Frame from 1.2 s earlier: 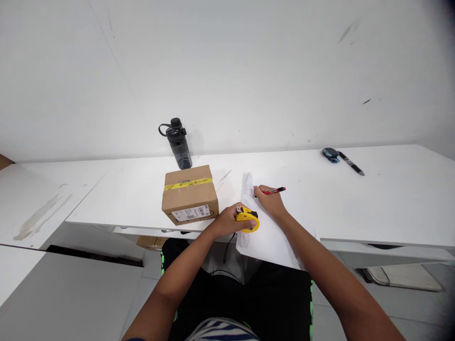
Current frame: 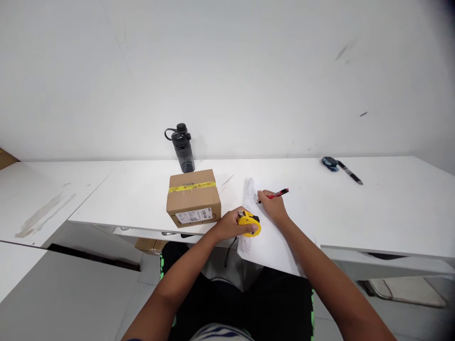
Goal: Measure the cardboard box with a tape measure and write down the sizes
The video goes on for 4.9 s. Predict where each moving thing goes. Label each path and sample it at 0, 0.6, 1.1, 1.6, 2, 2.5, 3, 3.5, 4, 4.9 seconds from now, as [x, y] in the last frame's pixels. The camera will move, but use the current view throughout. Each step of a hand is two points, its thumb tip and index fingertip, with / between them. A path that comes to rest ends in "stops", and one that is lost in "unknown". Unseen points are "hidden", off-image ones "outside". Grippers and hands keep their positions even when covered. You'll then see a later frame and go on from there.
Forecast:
small cardboard box with yellow tape: [193, 197] [193, 197] [193, 197] [193, 197] [193, 197] [193, 197] [197, 208] [194, 212] [195, 212] [192, 207]
yellow tape measure: [250, 224] [237, 259] [168, 196] [173, 190] [221, 188] [212, 184] [170, 176] [182, 177] [181, 177] [207, 204]
red and black pen: [274, 195] [225, 227] stops
left hand: [258, 229]/[251, 220] [253, 286]/[241, 243] [141, 221]/[149, 197] [172, 207]/[167, 195] [172, 206]/[168, 194] [172, 204]/[168, 192] [176, 214]/[169, 206] [170, 190]/[177, 188] [171, 192]/[176, 192] [170, 191]/[175, 194]
right hand: [259, 192]/[261, 203] [246, 226]/[230, 205] [166, 210]/[172, 189] [172, 202]/[175, 190] [220, 198]/[220, 188] [211, 194]/[210, 182] [165, 184]/[173, 177] [175, 181]/[188, 176] [175, 182]/[186, 176] [197, 213]/[211, 199]

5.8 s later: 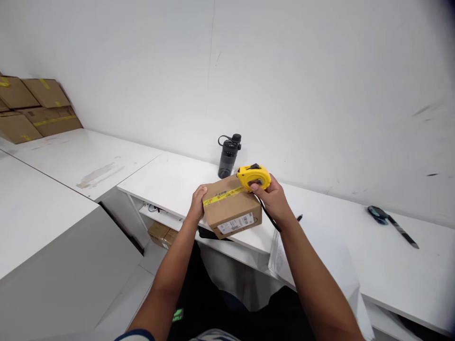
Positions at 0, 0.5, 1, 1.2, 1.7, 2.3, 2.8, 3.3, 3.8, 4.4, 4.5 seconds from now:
small cardboard box with yellow tape: [232, 206] [222, 209] [221, 213] [222, 213] [224, 209] [229, 208] [228, 216] [229, 214] [230, 214] [234, 217] [235, 215]
yellow tape measure: [255, 177] [226, 177] [202, 182] [206, 180] [240, 192] [266, 203] [214, 179] [259, 217] [262, 225] [266, 237] [266, 234]
left hand: [207, 188]/[212, 187] [196, 195]/[191, 191] [203, 197]/[191, 188] [201, 195]/[198, 188] [202, 194]/[204, 186] [208, 192]/[214, 186] [209, 191]/[209, 182] [210, 193]/[215, 188] [213, 193]/[218, 189] stops
right hand: [251, 184]/[251, 174] [225, 182]/[224, 174] [200, 187]/[202, 168] [207, 185]/[205, 165] [239, 197]/[240, 176] [264, 212]/[269, 189] [213, 182]/[213, 166] [259, 226]/[264, 200] [260, 235]/[268, 210] [260, 243]/[273, 220] [260, 236]/[275, 215]

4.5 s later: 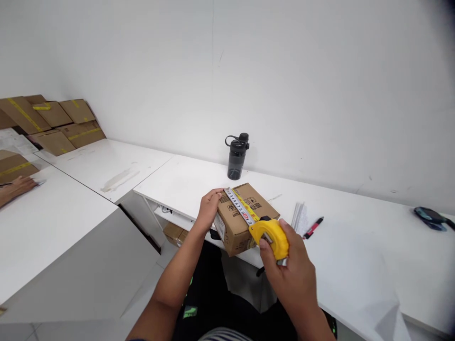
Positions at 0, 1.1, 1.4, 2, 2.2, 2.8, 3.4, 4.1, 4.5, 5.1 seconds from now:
small cardboard box with yellow tape: [243, 217] [253, 186] stops
yellow tape measure: [270, 238] [303, 266] [306, 248] [297, 239] [299, 238] [298, 239] [301, 240] stops
red and black pen: [313, 228] [313, 228] [313, 228] [334, 228] [341, 226] [340, 225] [343, 224] [347, 224] stops
left hand: [221, 194]/[227, 191] [253, 204]/[241, 185] [317, 249]/[313, 240] [301, 239]/[300, 232] [303, 238]/[297, 232] [305, 241]/[297, 231] [307, 244]/[297, 229] [305, 242]/[295, 233] [307, 246]/[297, 232] [306, 247]/[298, 233]
right hand: [264, 240]/[280, 217] [311, 267]/[301, 252] [329, 261]/[309, 241] [317, 212]/[312, 215] [328, 210]/[310, 219] [314, 215]/[316, 226] [315, 215]/[318, 227] stops

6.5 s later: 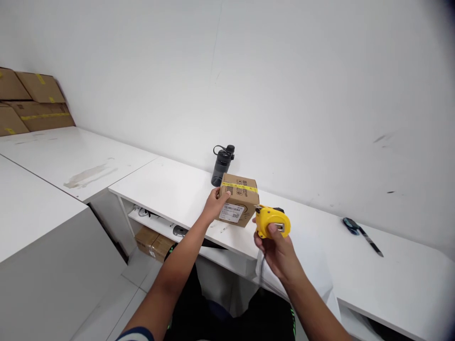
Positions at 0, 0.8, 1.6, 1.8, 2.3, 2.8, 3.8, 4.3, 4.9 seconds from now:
small cardboard box with yellow tape: [238, 199] [252, 227] [251, 227] [252, 229] [249, 228] [248, 233] [244, 230] [247, 226] [235, 234]
yellow tape measure: [273, 224] [267, 208] [260, 203] [251, 190] [265, 195] [254, 191] [264, 219] [282, 202] [245, 200]
left hand: [228, 191]/[224, 188] [237, 207]/[239, 198] [237, 206]/[237, 197] [239, 210]/[235, 198] [233, 187]/[235, 183] [243, 199]/[247, 199] [241, 199]/[245, 199] [231, 198]/[236, 199] [222, 205]/[219, 205]
right hand: [271, 222]/[264, 219] [263, 212]/[261, 196] [257, 207]/[257, 190] [250, 195]/[248, 178] [261, 193]/[263, 185] [250, 190]/[253, 185] [260, 220]/[267, 208] [276, 202]/[286, 190] [249, 202]/[253, 191]

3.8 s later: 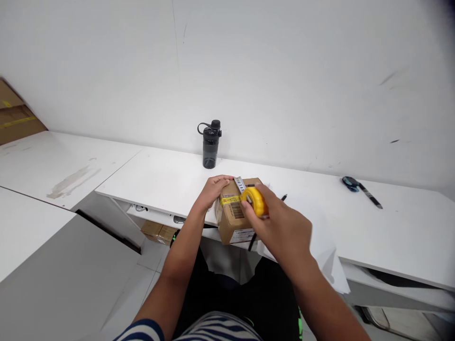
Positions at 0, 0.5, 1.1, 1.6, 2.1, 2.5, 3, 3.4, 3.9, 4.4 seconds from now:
yellow tape measure: [254, 200] [271, 177] [232, 182] [222, 181] [220, 185] [224, 185] [221, 185] [221, 186] [250, 192] [291, 210]
left hand: [230, 181]/[235, 180] [218, 182]/[224, 181] [211, 190]/[209, 190] [218, 202]/[208, 185] [218, 203]/[210, 187] [217, 203]/[210, 187] [216, 201]/[207, 183] [217, 202]/[210, 186] stops
right hand: [248, 202]/[256, 187] [264, 179]/[275, 163] [235, 185]/[240, 171] [220, 185]/[214, 167] [220, 191]/[214, 175] [224, 192]/[218, 175] [222, 190]/[215, 174] [221, 190]/[212, 176] [249, 198]/[240, 182] [295, 220]/[284, 197]

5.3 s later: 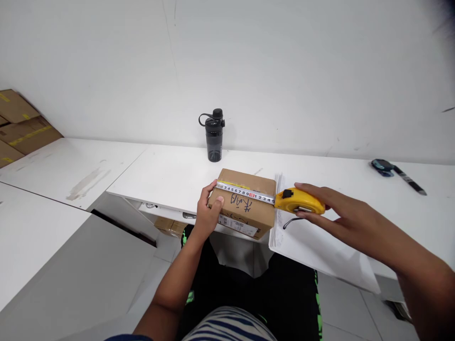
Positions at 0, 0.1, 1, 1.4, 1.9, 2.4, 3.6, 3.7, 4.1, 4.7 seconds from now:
small cardboard box with yellow tape: [243, 202] [243, 202] [239, 216] [244, 203] [239, 198] stops
yellow tape measure: [299, 201] [293, 197] [226, 180] [227, 176] stops
red and black pen: [280, 198] [280, 198] [280, 198] [280, 198] [304, 179] [332, 193] [327, 194] stops
right hand: [302, 212]/[291, 185] [297, 208]/[288, 180] [222, 190]/[220, 173] [285, 161]/[277, 148] [297, 185]/[292, 183] [295, 188]/[295, 200] [296, 191]/[294, 201] stops

